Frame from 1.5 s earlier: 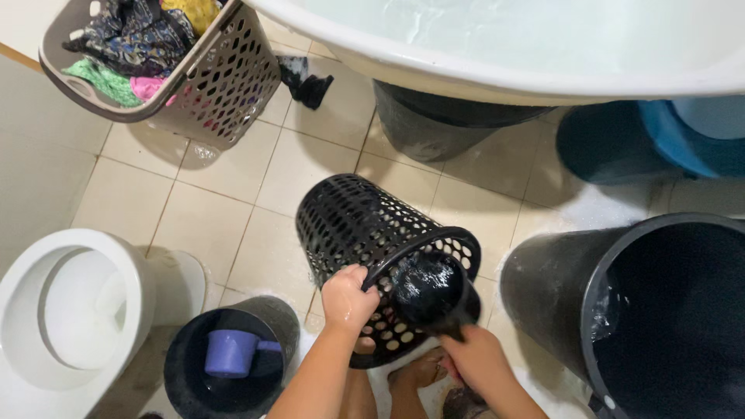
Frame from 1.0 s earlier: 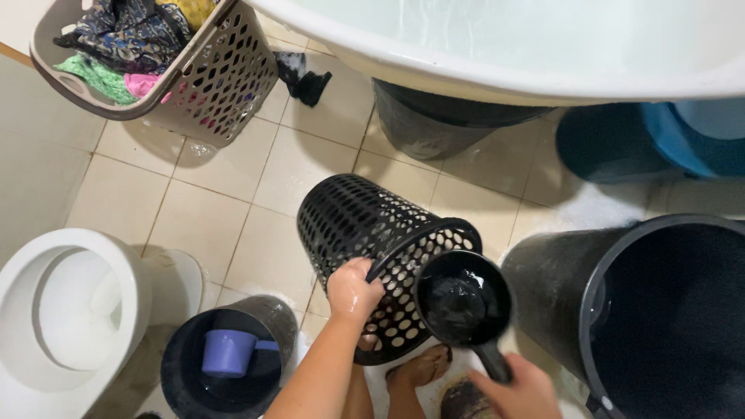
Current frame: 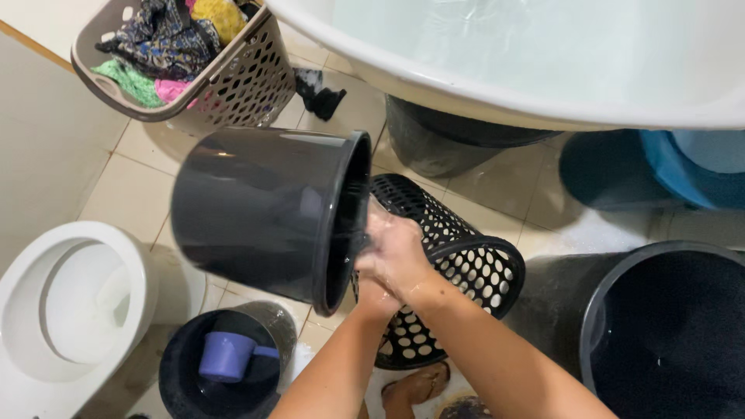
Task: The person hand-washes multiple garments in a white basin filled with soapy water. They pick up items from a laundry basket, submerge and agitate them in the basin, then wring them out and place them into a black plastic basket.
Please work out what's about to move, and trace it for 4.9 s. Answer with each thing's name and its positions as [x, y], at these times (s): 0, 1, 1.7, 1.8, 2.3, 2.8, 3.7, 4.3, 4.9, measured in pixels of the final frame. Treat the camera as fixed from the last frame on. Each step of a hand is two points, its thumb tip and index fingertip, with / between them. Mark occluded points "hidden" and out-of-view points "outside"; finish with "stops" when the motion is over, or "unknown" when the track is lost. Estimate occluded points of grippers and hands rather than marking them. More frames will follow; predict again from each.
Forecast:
black perforated plastic basket: [442, 274] [377, 315] [375, 268] [379, 267] [415, 293] [454, 284] [481, 245] [410, 168] hidden
black water dipper: [274, 219] [437, 213] [707, 303] [728, 331] [658, 369] [626, 362] hidden hidden hidden
beige laundry basket: [186, 58] [186, 58] [186, 58] [186, 58] [186, 58] [186, 58] [186, 58] [186, 58] outside
left hand: [390, 234]/[406, 217] [381, 312]/[380, 305] [371, 297]/[369, 283] [371, 297]/[370, 281] [374, 293]/[370, 277] [395, 265]/[393, 253] [413, 269]/[392, 275] [191, 131]/[197, 141] [134, 110]/[128, 121]
right hand: [356, 254]/[345, 201] [405, 221]/[410, 217] [645, 364]/[651, 371] [662, 382]/[667, 392] [641, 392]/[647, 405] [638, 400]/[653, 408] [592, 352]/[610, 351] [298, 174]/[305, 174] [224, 54]/[233, 63]

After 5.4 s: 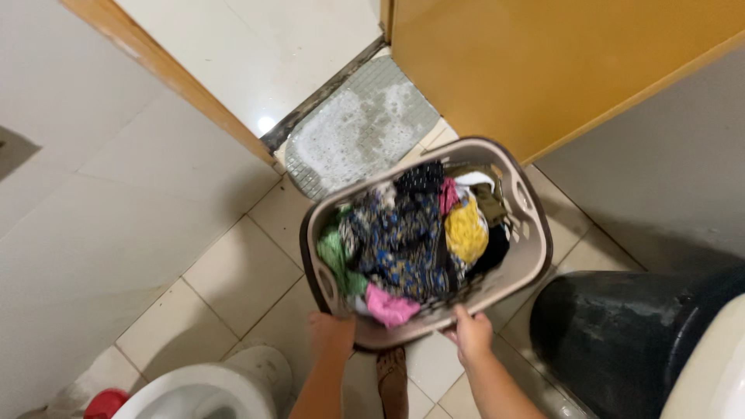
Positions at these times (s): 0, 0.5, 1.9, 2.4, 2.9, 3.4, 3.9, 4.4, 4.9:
dark blue paisley garment: [398, 244] [405, 266] outside [655, 371] outside outside outside outside outside
left hand: [350, 314]/[321, 316] [406, 271]/[392, 267] outside [612, 382]/[599, 353] outside outside outside outside outside
right hand: [457, 309]/[459, 311] [460, 317]/[482, 316] outside outside/[661, 410] outside outside outside unknown

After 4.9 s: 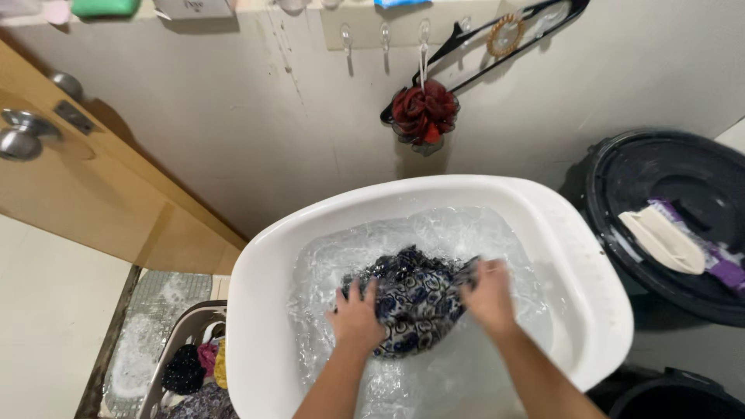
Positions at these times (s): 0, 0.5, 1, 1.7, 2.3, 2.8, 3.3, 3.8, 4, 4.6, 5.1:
dark blue paisley garment: [410, 303] [385, 285] [375, 299] [413, 251] [365, 281] [374, 291] [415, 320] [462, 345] outside outside hidden
left hand: [378, 329]/[370, 280] [403, 309]/[395, 286] [416, 365]/[388, 302] [402, 238]/[407, 228] [339, 252]/[356, 240] [393, 247]/[410, 251] [424, 315]/[414, 319] [454, 318]/[465, 339] [507, 397]/[503, 384] [349, 332]/[354, 336] outside
right hand: [462, 286]/[477, 267] [423, 316]/[433, 302] [412, 304]/[417, 306] [486, 240]/[480, 261] [416, 252]/[387, 266] [371, 310]/[383, 301] [380, 391]/[377, 375] [479, 355]/[489, 360] outside/[670, 413] [511, 382]/[532, 352] outside

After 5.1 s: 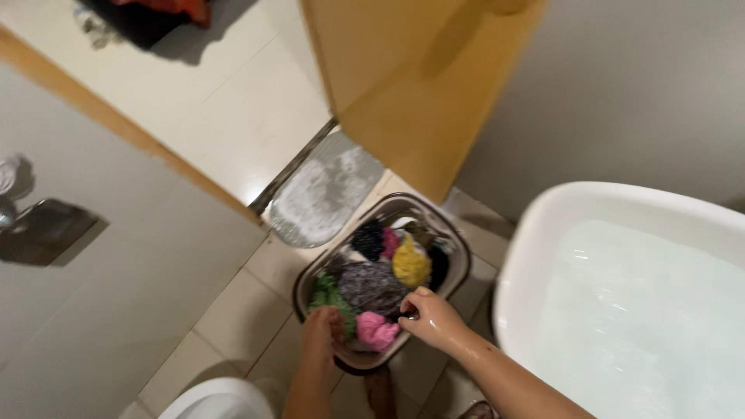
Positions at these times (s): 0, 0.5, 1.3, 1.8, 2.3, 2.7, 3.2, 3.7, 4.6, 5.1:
black polka-dot garment: [369, 240] [370, 236] [421, 265] outside outside outside [648, 365] [612, 363] [629, 361] [730, 372]
left hand: [334, 305]/[335, 314] [347, 325]/[349, 326] [391, 244]/[398, 235] outside outside outside [621, 391]/[645, 353] [632, 332]/[605, 330] [597, 375]/[585, 347] [701, 342]/[686, 331]
right hand: [402, 321]/[407, 311] [368, 258]/[386, 228] [459, 283]/[460, 277] outside outside outside [629, 412]/[645, 380] [646, 376]/[639, 370] [608, 412]/[618, 403] outside

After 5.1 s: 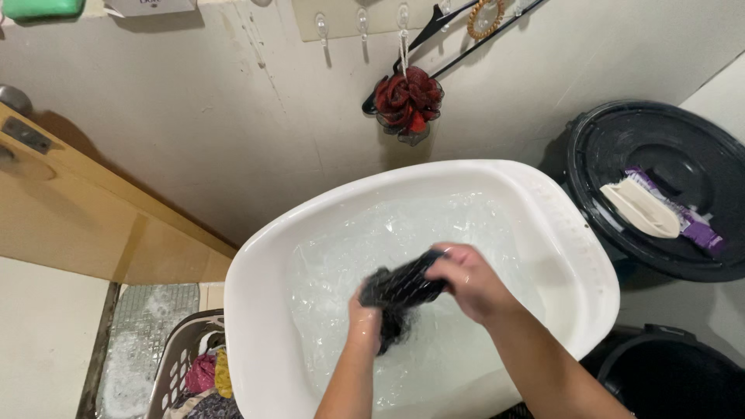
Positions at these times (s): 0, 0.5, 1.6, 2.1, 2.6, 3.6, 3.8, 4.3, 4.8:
black polka-dot garment: [402, 291] [399, 271] [392, 255] [383, 280] [394, 275] outside hidden hidden hidden
left hand: [385, 278]/[385, 270] [393, 279]/[387, 274] [381, 265]/[382, 244] [365, 270]/[342, 266] [382, 254]/[391, 260] [319, 349]/[328, 359] [191, 358]/[204, 360] outside outside
right hand: [425, 270]/[419, 272] [407, 251]/[423, 258] [461, 228]/[444, 244] [401, 247]/[386, 251] [398, 254]/[402, 261] [522, 417]/[552, 392] [359, 378]/[371, 360] outside outside

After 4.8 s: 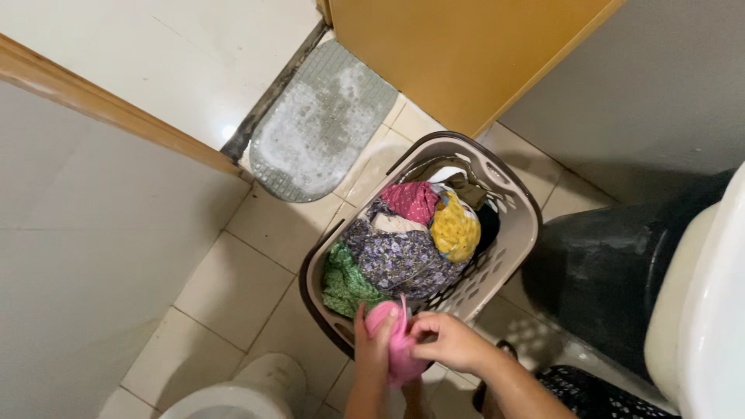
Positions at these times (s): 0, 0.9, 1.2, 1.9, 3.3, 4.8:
light pink garment: [396, 341] [422, 305] outside [646, 341] [701, 328] [654, 338]
yellow and blue garment: [455, 228] [580, 289] outside outside stops
left hand: [388, 312]/[364, 302] [372, 291]/[413, 262] outside [630, 308]/[610, 306] [730, 310]/[715, 317] [695, 352]/[720, 316]
right hand: [417, 348]/[423, 344] [648, 334]/[642, 283] outside [679, 344]/[704, 321] [711, 329]/[709, 314] [693, 345]/[719, 315]

